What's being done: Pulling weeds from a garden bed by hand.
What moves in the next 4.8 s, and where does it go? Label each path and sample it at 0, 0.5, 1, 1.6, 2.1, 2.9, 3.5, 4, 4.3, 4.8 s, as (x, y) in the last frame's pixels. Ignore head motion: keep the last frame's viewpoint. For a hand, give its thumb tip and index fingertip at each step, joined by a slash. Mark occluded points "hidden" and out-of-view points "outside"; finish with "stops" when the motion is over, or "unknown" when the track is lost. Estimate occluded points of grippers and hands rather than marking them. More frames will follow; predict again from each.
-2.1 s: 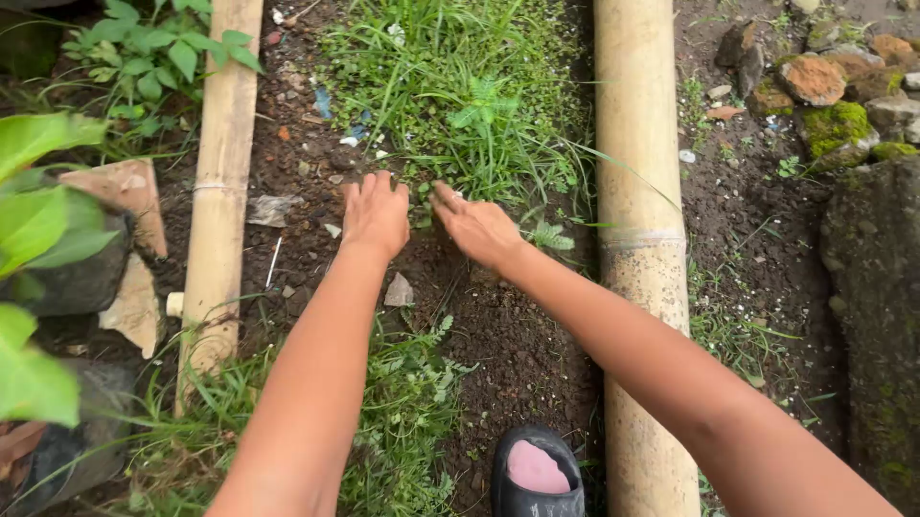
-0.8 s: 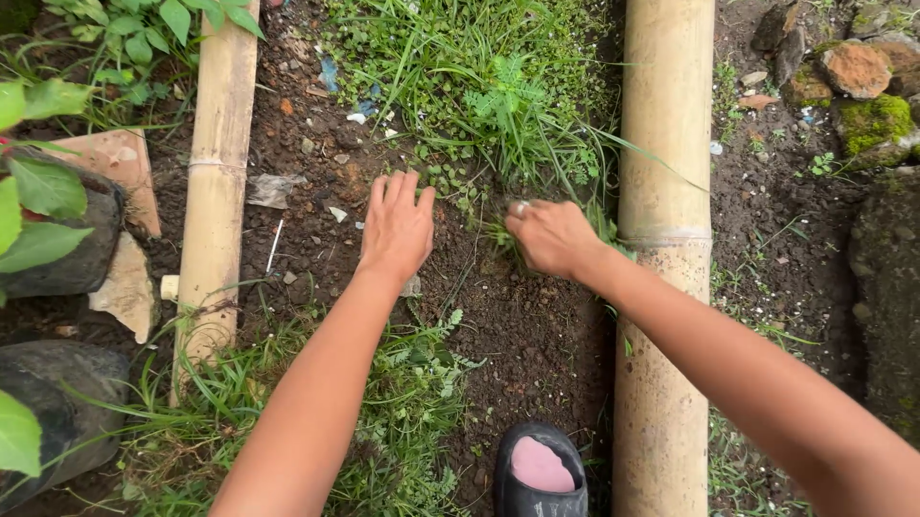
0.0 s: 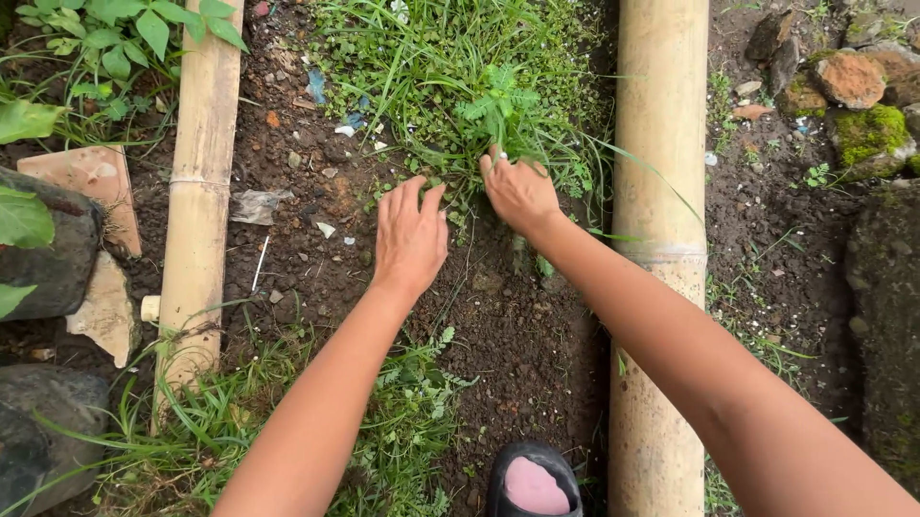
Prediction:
clump of grass and fern-like weeds: (539, 180) (545, 163) (573, 180) (730, 130) (566, 210) (584, 171) (576, 194) (677, 84) (551, 189) (358, 397)
left hand: (441, 215)/(438, 188) (432, 213)/(429, 190) (428, 211)/(427, 188) (426, 198)/(422, 177) (426, 208)/(422, 189) (447, 200)/(443, 174) (448, 193)/(444, 167) (440, 182)/(433, 155) (440, 186)/(431, 160) (366, 195)/(358, 176)
right hand: (499, 180)/(489, 153) (500, 166)/(516, 152) (536, 178)/(539, 161) (753, 137)/(734, 159) (561, 208)/(556, 187) (573, 146)/(578, 150) (570, 192)/(585, 197) (689, 83)/(720, 68) (566, 179)/(568, 175) (353, 437)/(349, 328)

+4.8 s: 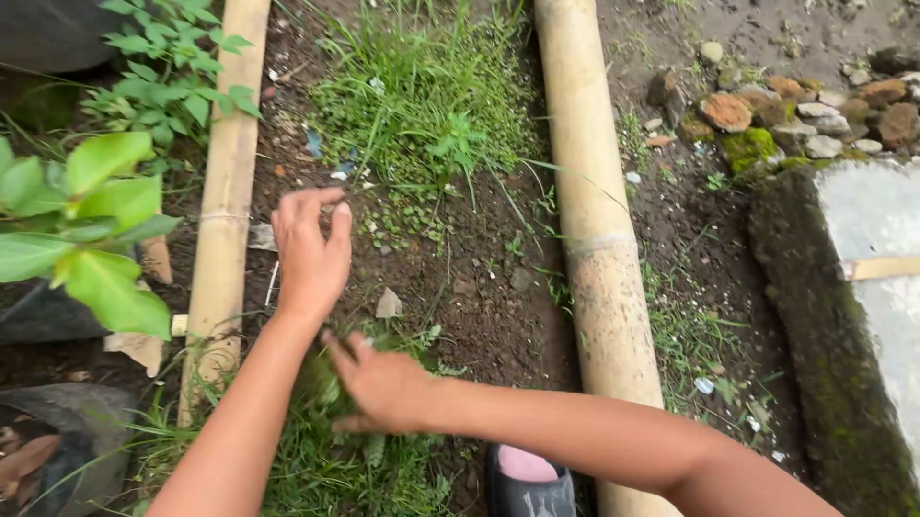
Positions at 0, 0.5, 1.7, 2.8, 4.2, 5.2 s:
clump of grass and fern-like weeds: (345, 402) (384, 409) hidden hidden hidden hidden
small bunch of feathery-leaved weeds: (459, 139) (459, 139) (459, 139) (459, 139) (459, 139) (442, 161)
left hand: (341, 207)/(334, 193) (405, 302)/(394, 288) (461, 268)/(464, 265) (436, 234)/(439, 229) (348, 255)/(337, 240) (368, 211)/(362, 203)
right hand: (339, 435)/(333, 334) (531, 292)/(532, 285) (507, 241)/(501, 234) (484, 240)/(491, 237) (414, 221)/(407, 218) (407, 220)/(414, 217)

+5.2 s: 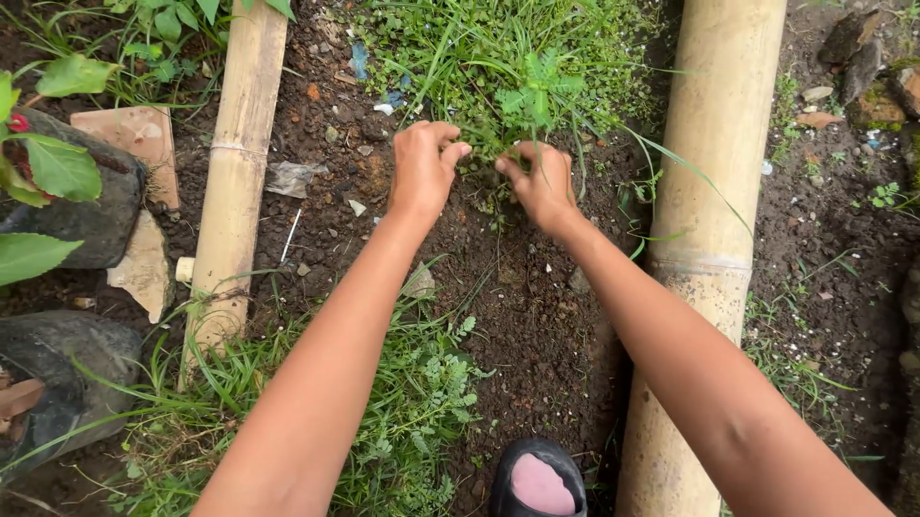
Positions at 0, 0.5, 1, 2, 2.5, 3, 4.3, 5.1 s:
small bunch of feathery-leaved weeds: (538, 92) (509, 105) (520, 99) (550, 85) (534, 93) (520, 108) (619, 130) (355, 490)
left hand: (462, 146)/(455, 134) (462, 189)/(445, 187) (463, 181)/(461, 184) (493, 102)/(489, 83) (458, 181)/(455, 181) (435, 138)/(436, 148) (410, 188)/(416, 179) (345, 411)/(351, 374)
right hand: (499, 162)/(506, 159) (519, 149)/(515, 146) (476, 200)/(483, 178) (553, 125)/(567, 115) (514, 188)/(488, 154) (477, 178)/(459, 159) (619, 169)/(600, 152) outside/(346, 435)

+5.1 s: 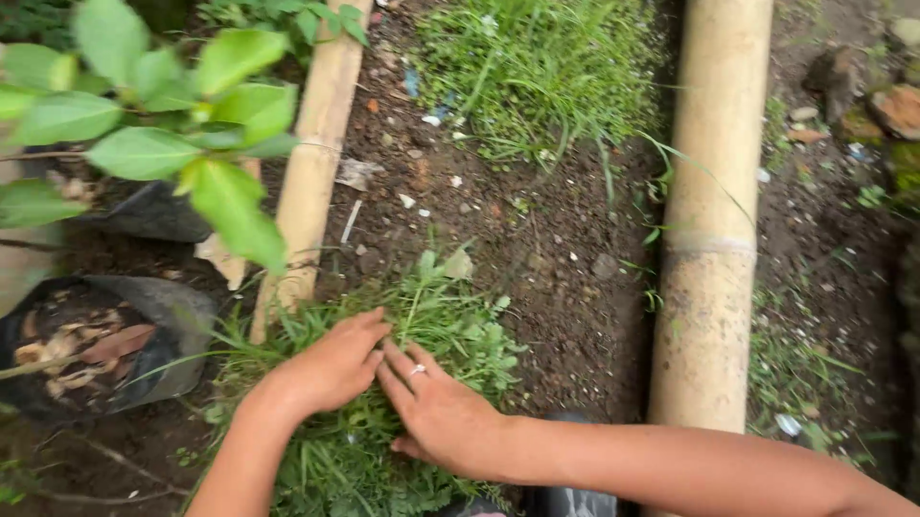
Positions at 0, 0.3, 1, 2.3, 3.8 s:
left hand: (375, 355)/(380, 325) (405, 366)/(394, 323) (585, 265)/(593, 262) (578, 249)/(575, 249) (467, 259)/(440, 217)
right hand: (400, 449)/(381, 361) (508, 332)/(497, 309) (644, 245)/(652, 246) (630, 276)/(632, 269) (651, 211)/(641, 185)

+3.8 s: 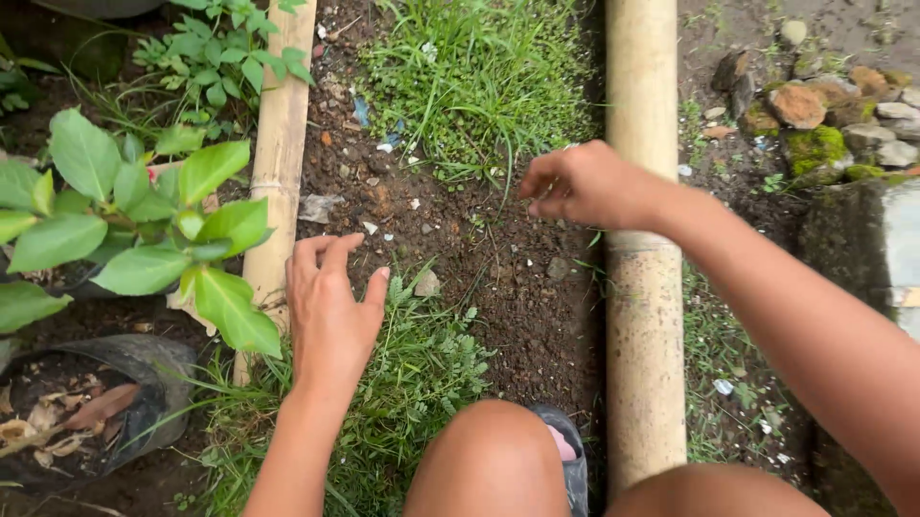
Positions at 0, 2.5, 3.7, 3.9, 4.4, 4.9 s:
bunch of broad-leaved weeds: (230, 55) (230, 55) outside outside (367, 27) outside
left hand: (381, 274)/(353, 240) (492, 66)/(484, 47) (290, 94)/(272, 81) (293, 98)/(276, 85) (220, 80)/(206, 73) (280, 87)/(271, 80)

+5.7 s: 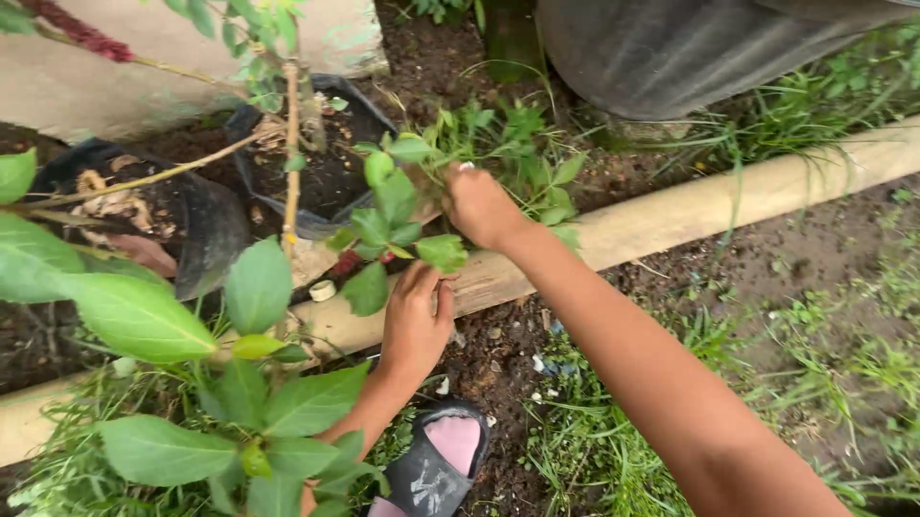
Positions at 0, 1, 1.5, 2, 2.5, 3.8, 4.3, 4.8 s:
bunch of broad-leaved weeds: (510, 165) (582, 125) (470, 120) (464, 126) (744, 175) (571, 120) (502, 158) (532, 117)
left hand: (444, 286)/(447, 276) (446, 266)/(436, 245) (456, 266)/(441, 232) (452, 262)/(439, 232) (456, 270)/(445, 235) (448, 266)/(435, 232) (452, 267)/(440, 234) (451, 263)/(442, 229)
right hand: (448, 193)/(443, 178) (557, 107)/(556, 126) (427, 127)/(430, 114) (436, 141)/(438, 138) (707, 207)/(709, 153) (566, 144)/(548, 124) (493, 173)/(490, 150) (515, 122)/(516, 94)

